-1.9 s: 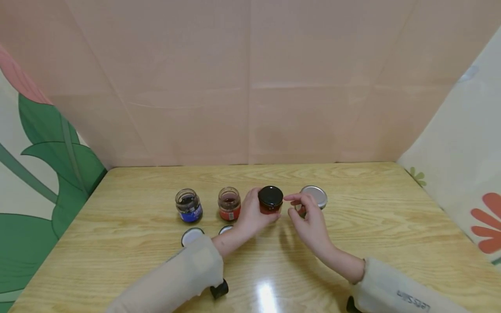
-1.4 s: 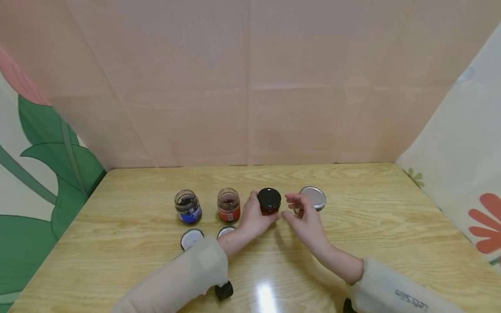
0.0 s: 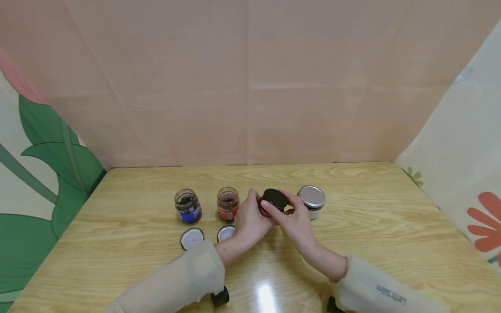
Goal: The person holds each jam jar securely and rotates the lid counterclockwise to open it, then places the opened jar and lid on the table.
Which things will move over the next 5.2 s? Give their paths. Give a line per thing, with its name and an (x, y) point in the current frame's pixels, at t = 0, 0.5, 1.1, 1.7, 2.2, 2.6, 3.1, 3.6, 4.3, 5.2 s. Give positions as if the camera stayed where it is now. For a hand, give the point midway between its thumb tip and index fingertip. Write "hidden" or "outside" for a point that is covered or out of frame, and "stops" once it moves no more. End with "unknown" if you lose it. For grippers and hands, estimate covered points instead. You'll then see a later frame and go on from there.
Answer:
jar of red jam: (267, 210) (267, 213) (264, 217) (262, 221) (262, 216) (265, 211) (267, 209) (267, 204) (268, 200) (268, 199)
black lid with white inside: (274, 199) (274, 201) (271, 205) (270, 209) (273, 203) (281, 195) (293, 190) (300, 194) (302, 206) (293, 224)
left hand: (281, 209) (282, 213) (281, 217) (280, 222) (279, 220) (278, 217) (280, 213) (281, 208) (281, 203) (280, 202)
right hand: (277, 198) (277, 201) (274, 205) (275, 209) (278, 205) (285, 197) (298, 191) (308, 194) (311, 204) (304, 224)

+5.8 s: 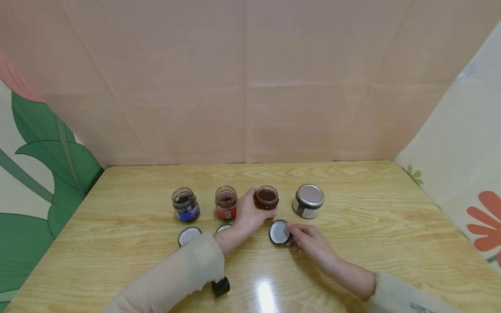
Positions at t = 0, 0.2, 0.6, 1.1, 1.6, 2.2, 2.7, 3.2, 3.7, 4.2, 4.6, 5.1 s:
black lid with white inside: (280, 232) (278, 232) (277, 233) (273, 235) stops
left hand: (279, 202) (279, 202) (277, 198) (279, 193) (282, 192) (299, 194) (316, 198) (316, 198) (316, 200) (321, 201) (321, 204) (326, 202)
right hand: (294, 230) (293, 230) (292, 229) (294, 228) (298, 224) (315, 208) (330, 197) (330, 194) (332, 195) (333, 194) (331, 195) (325, 195)

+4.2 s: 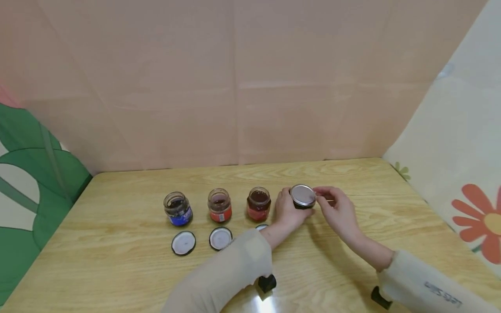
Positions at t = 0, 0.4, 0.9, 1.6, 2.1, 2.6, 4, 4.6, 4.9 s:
wide jar of dark jam: (302, 203) (301, 204) (305, 206) (302, 210) (299, 213) (298, 218) (298, 208) (297, 188) (299, 185)
silver lid: (303, 195) (303, 197) (312, 196) (308, 199) (305, 204) (305, 209) (323, 193) (327, 200) (325, 204)
left hand: (313, 200) (314, 203) (319, 201) (315, 206) (316, 210) (318, 220) (314, 209) (312, 187) (314, 183)
right hand: (325, 193) (324, 193) (317, 194) (311, 197) (307, 203) (306, 208) (338, 187) (339, 194) (339, 196)

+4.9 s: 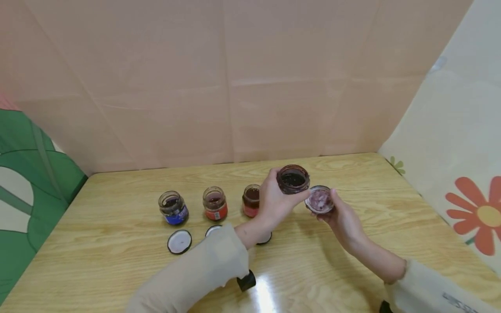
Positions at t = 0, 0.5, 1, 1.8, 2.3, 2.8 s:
wide jar of dark jam: (293, 182) (299, 181) (299, 183) (296, 191) (293, 193) (292, 194)
silver lid: (319, 200) (319, 210) (313, 220) (304, 225) stops
left hand: (308, 179) (314, 179) (313, 181) (309, 190) (306, 193) (302, 191)
right hand: (333, 192) (333, 203) (325, 211) (322, 219) stops

